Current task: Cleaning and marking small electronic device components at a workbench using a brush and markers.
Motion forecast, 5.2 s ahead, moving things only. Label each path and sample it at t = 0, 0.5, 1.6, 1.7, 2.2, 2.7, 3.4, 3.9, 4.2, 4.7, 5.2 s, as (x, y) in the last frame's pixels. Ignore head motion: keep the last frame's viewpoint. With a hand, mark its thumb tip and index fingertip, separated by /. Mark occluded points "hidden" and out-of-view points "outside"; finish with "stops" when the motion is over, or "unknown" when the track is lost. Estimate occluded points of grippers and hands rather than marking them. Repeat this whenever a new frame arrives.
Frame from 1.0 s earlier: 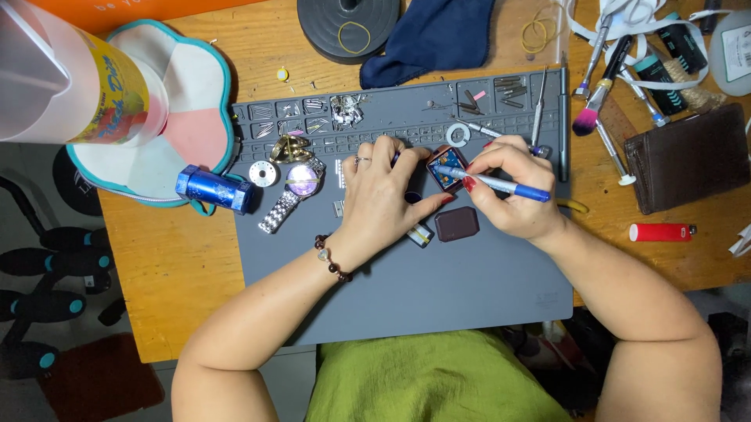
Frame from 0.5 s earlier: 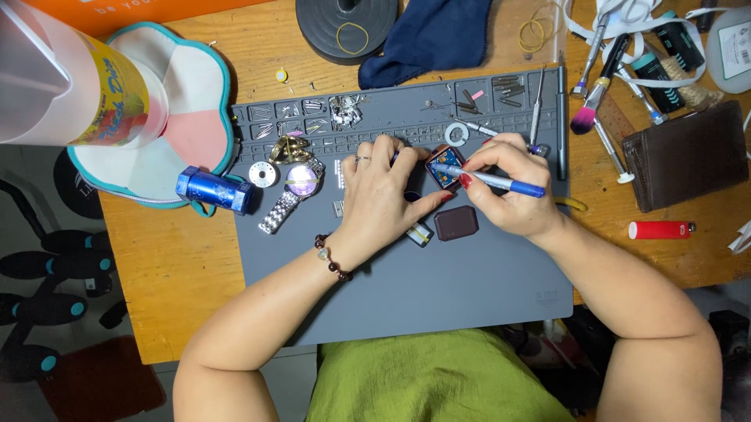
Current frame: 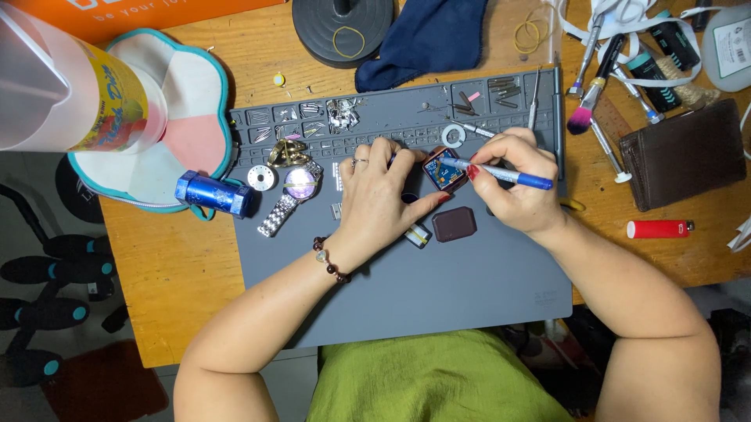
blue and silver marker pen: (496, 172) (489, 180) (509, 183) (510, 182) (540, 169) (512, 145) (479, 191) (451, 228) (453, 233) (610, 58) (593, 70)
blue marker cap: hidden hidden hidden hidden hidden (370, 201) (389, 204) (399, 222) (406, 237) (589, 27) (576, 43)
left hand: (446, 201)/(421, 161) (445, 201)/(420, 163) (445, 203)/(420, 163) (445, 203)/(420, 162) (407, 170)/(403, 124) (385, 205)/(394, 178) (381, 203)/(400, 187) (381, 214)/(399, 185) (401, 242)/(421, 211) outside outside
right hand: (472, 162)/(477, 161) (462, 170)/(468, 171) (485, 165)/(488, 172) (486, 165)/(489, 172) (514, 155)/(514, 153) (509, 152)/(500, 139) (483, 197)/(470, 188) (447, 228)/(437, 224) (453, 228)/(434, 225) (619, 76)/(628, 45) (601, 91)/(607, 72)

